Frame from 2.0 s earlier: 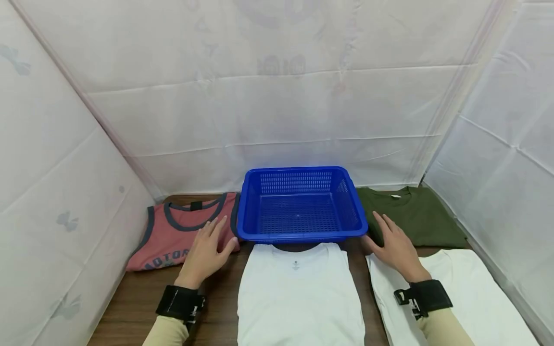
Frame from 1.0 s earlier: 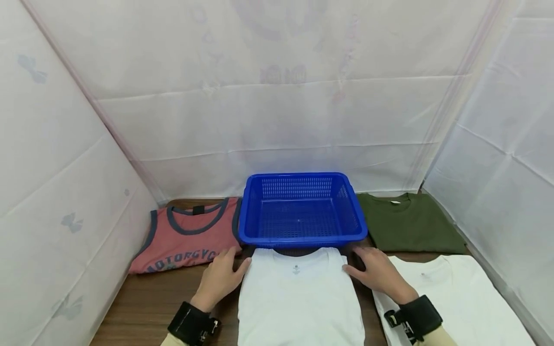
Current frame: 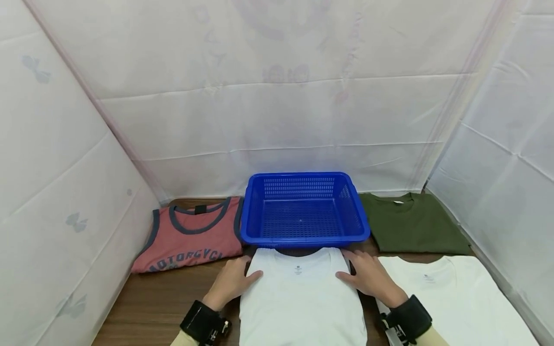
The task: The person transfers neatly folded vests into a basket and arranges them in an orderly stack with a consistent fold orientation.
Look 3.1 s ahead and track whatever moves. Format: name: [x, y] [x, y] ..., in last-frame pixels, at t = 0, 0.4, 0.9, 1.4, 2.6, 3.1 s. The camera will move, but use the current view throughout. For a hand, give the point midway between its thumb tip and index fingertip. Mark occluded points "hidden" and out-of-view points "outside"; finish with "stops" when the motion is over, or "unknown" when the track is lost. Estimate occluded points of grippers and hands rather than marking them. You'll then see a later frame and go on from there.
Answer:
folded white T-shirt: [303, 300] [303, 300] [303, 300] [303, 299] [300, 276] [302, 257]
left hand: [250, 269] [250, 269] [248, 271] [246, 271] [234, 245] [246, 233]
right hand: [333, 264] [331, 264] [333, 264] [338, 265] [357, 246] [350, 233]

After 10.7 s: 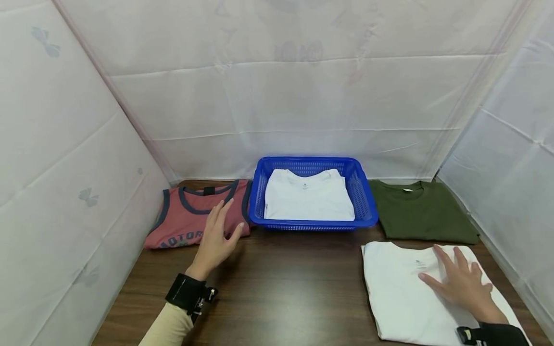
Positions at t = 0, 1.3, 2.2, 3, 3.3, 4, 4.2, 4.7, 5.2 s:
folded white T-shirt: [437, 291] [411, 291] [382, 289] [345, 285] [335, 286] [319, 288] stops
left hand: [230, 212] [226, 216] [234, 232] [246, 241] [248, 241] [256, 239] [256, 239] [262, 241] [266, 248]
right hand: [424, 258] [432, 268] [405, 270] [371, 261] [362, 262] [348, 264] stops

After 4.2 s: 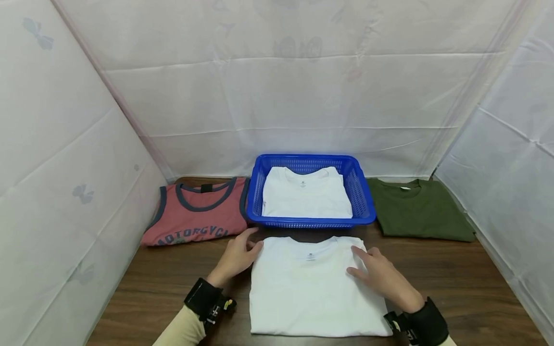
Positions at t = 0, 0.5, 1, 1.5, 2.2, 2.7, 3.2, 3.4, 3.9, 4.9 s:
folded white T-shirt: [315, 285] [315, 286] [316, 286] [316, 286] [317, 288] [315, 289] [314, 288] [314, 285] [314, 285] [311, 275]
left hand: [254, 237] [259, 238] [263, 245] [267, 255] [267, 260] [262, 255] [260, 251] [258, 249] [257, 248] [249, 240]
right hand: [343, 262] [344, 263] [346, 262] [355, 250] [352, 248] [352, 254] [352, 254] [352, 251] [351, 249] [363, 237]

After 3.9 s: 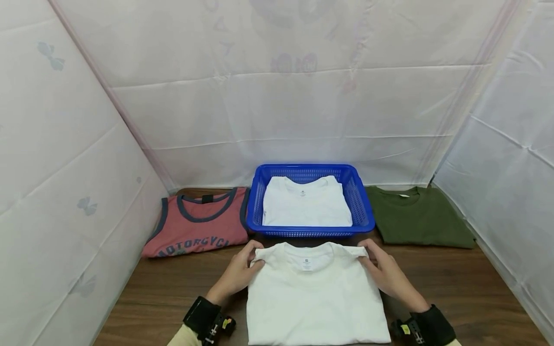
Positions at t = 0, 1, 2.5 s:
folded white T-shirt: [315, 293] [312, 283] [307, 231]
left hand: [257, 257] [250, 248] [254, 219]
right hand: [351, 256] [363, 244] [353, 223]

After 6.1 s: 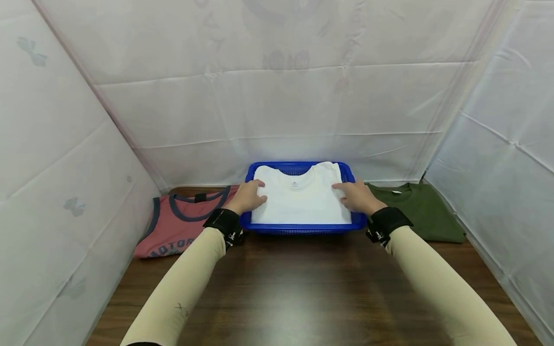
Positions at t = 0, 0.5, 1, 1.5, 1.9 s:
left hand: [258, 191] [258, 191] [258, 190] [261, 186] [261, 180]

